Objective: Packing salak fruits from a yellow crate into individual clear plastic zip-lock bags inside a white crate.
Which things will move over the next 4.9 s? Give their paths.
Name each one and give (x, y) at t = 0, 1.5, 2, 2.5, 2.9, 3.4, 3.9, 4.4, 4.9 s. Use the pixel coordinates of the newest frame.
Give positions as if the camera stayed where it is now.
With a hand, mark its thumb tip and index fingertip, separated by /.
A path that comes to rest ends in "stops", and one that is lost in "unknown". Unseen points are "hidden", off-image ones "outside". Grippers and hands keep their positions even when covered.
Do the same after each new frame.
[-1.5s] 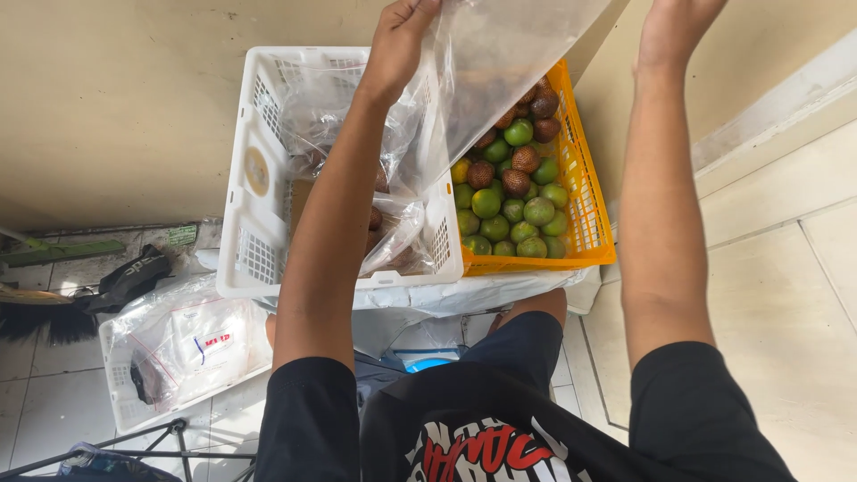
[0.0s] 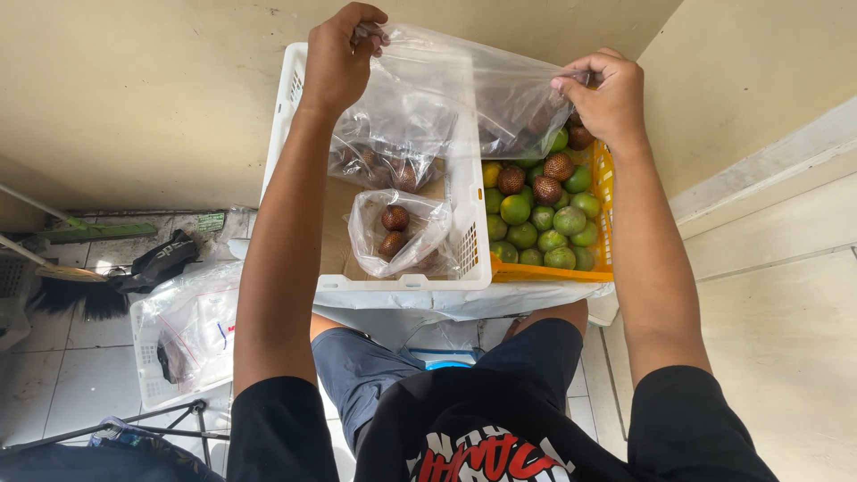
single clear zip-lock bag: (469, 91) (514, 82) (535, 45) (546, 26) (527, 52) (529, 44) (503, 42) (533, 59) (533, 59)
left hand: (366, 40)/(384, 21) (447, 27)/(454, 34) (390, 92)/(393, 100) (355, 130)/(355, 126) (366, 129)/(359, 127) (366, 130)/(361, 128) (366, 141)/(364, 143) (370, 152)/(369, 153) (373, 151)/(385, 149)
right hand: (555, 81)/(560, 74) (571, 59)/(577, 22) unknown

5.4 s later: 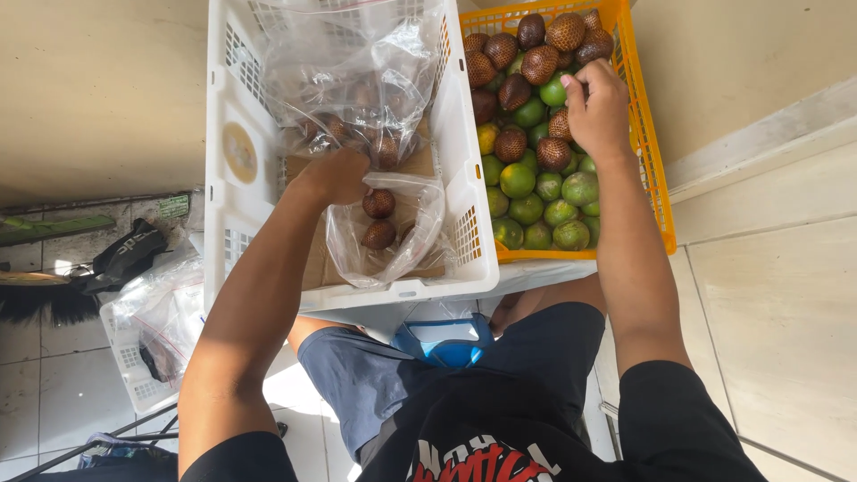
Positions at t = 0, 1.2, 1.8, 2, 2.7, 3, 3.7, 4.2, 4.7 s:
small open plastic bag of salak: (386, 229) (386, 229) (384, 212) stops
reddish-brown pointed salak fruit: (560, 126) (564, 121) (561, 103) (550, 112) (576, 86) (580, 83) (571, 88) (562, 94) (583, 84)
left hand: (362, 189)/(353, 184) (368, 143)/(373, 144) (372, 149)/(385, 147) (376, 151)/(386, 153) (378, 158)/(379, 140) (364, 171)/(361, 166) (373, 156)/(368, 145) stops
right hand: (567, 76)/(579, 91) (555, 133)/(569, 107) (549, 109)/(568, 93) (544, 116)/(536, 102) (569, 76)/(567, 71) (574, 71)/(571, 60) (564, 77)/(560, 70) (549, 100)/(549, 80) (578, 79)/(578, 71)

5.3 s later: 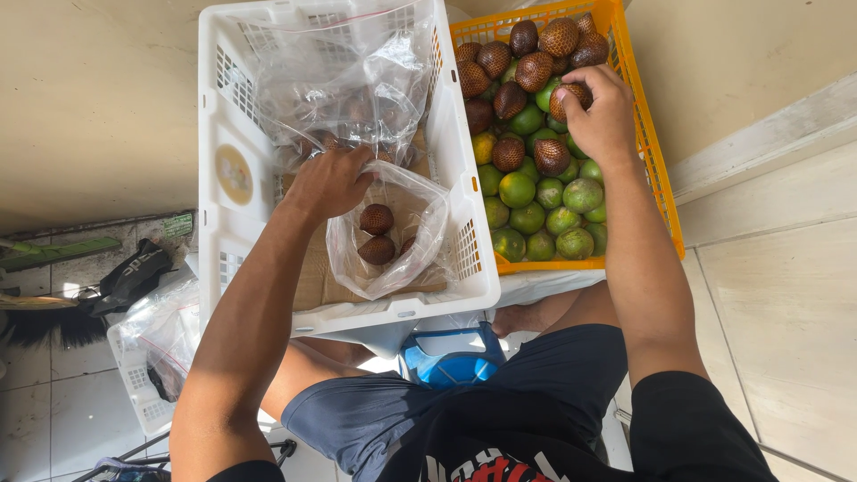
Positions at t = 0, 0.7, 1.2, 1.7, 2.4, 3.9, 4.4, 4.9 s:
stack of clear zip-lock bags: hidden (400, 205) (400, 205) (369, 158) (363, 118) (557, 78) (528, 40) outside
reddish-brown pointed salak fruit: (570, 99) (612, 77) (601, 78) (551, 113) (564, 130) stops
left hand: (370, 175)/(361, 166) (541, 131)/(540, 112) (556, 123)/(567, 106) (395, 201)/(387, 166) (325, 69)/(318, 97) (451, 65)/(450, 68) (510, 27)/outside outside
right hand: (562, 90)/(564, 83) (662, 41)/(628, 53) (645, 39)/(618, 54) (535, 117)/(549, 105) (482, 164)/(486, 97) (549, 111)/(566, 60) (586, 71)/(587, 71) outside

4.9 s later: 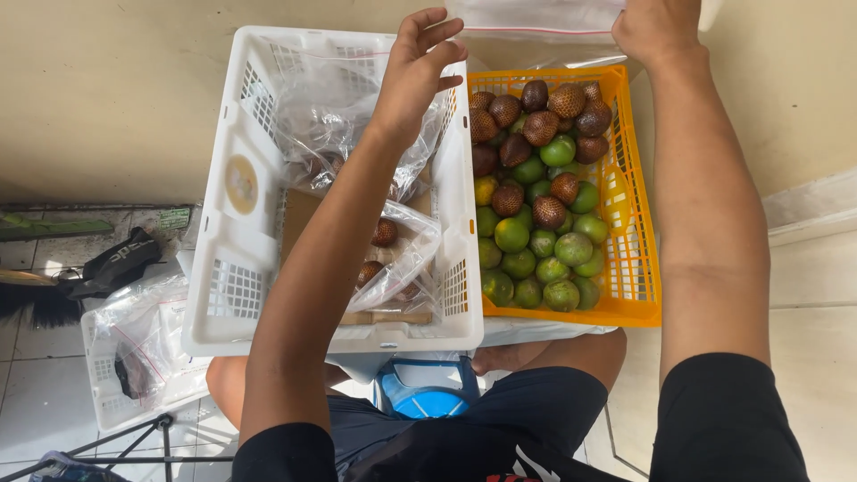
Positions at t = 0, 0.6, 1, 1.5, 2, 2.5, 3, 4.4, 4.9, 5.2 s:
stack of clear zip-lock bags: (542, 16) (525, 56) (522, 51) (545, 63) stops
left hand: (456, 48)/(448, 17) (432, 54)/(435, 38) (433, 68)/(442, 49) (398, 155)/(411, 141) (400, 189)/(406, 179) (412, 193)/(420, 187) (291, 378)/(276, 393) (171, 340)/(160, 333) (402, 212)/(400, 185) (483, 242)/(475, 208)
right hand: (638, 27)/(621, 12) (565, 79)/(562, 71) (568, 51)/(582, 36) (637, 83)/(642, 79) (550, 169)/(552, 158) (639, 143)/(638, 138) (713, 338)/(710, 331) (710, 304)/(712, 297) (582, 162)/(616, 123) (614, 193)/(639, 134)

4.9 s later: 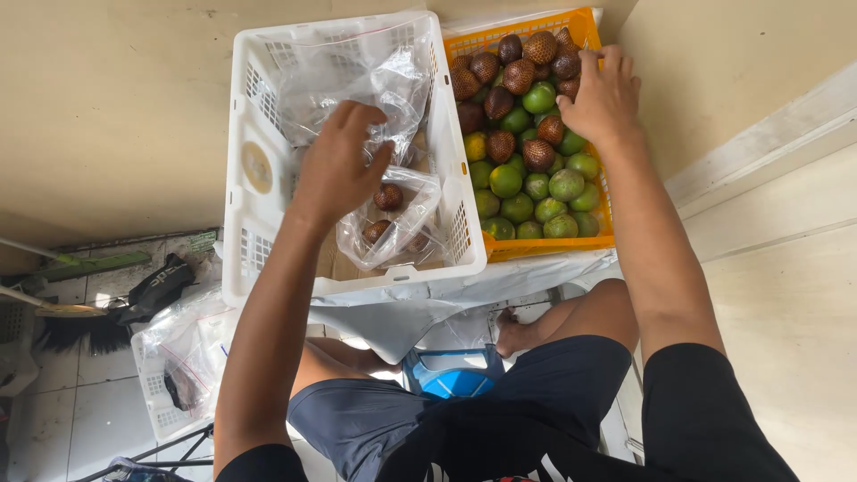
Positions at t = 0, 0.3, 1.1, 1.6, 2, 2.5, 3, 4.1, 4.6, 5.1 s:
yellow crate of fruit: (533, 135) (533, 135) (533, 135) (533, 135) (541, 137) (532, 174) stops
round brown salak fruit: (540, 47) (540, 47) (540, 47) (540, 47) (540, 47) (540, 47) (540, 47) (540, 47) (544, 88) (520, 104)
left hand: (388, 146)/(382, 122) (471, 177)/(460, 149) (472, 175)/(464, 140) (474, 180)/(468, 145) (481, 195)/(463, 176) (481, 191)/(465, 163) (477, 183)/(466, 140) (468, 165)/(469, 133) (392, 124)/(399, 104) (427, 130)/(433, 110)
right hand: (558, 99)/(584, 54) (597, 127)/(610, 65) (602, 110)/(616, 64) (538, 251)/(545, 235) (555, 228)/(564, 232) (557, 275)/(553, 281) (559, 158)/(569, 146) (566, 95)/(573, 61) (544, 103)/(545, 74) (524, 94)/(519, 83)

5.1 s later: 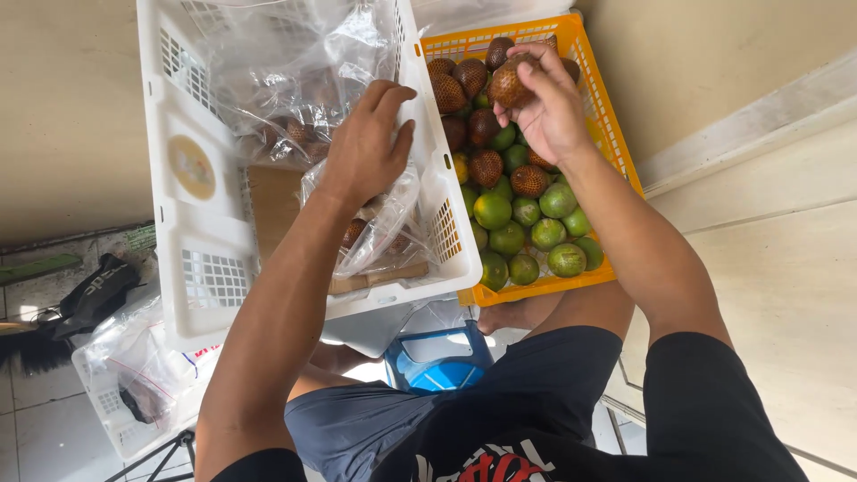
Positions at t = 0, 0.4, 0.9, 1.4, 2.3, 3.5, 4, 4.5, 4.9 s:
reddish-brown pointed salak fruit: (541, 158) (541, 158) (541, 158) (541, 158) (541, 157) (510, 114) (508, 103) (393, 166) (348, 199)
round brown salak fruit: (513, 83) (459, 129) (382, 144) (388, 209) stops
left hand: (405, 121)/(411, 94) (456, 153)/(452, 112) (302, 62)/(312, 62) (306, 74)/(302, 69) (405, 142)/(413, 127) (401, 150)/(407, 140) (397, 144)/(399, 132) (339, 113)/(331, 117) (323, 193)/(324, 185)
right hand: (520, 72)/(513, 57) (465, 132)/(449, 91) (365, 171)/(350, 142) (383, 207)/(389, 216) (529, 135)/(540, 133) (493, 131)/(518, 98) (507, 112)/(522, 88) (394, 183)/(381, 153) (344, 209)/(344, 202)

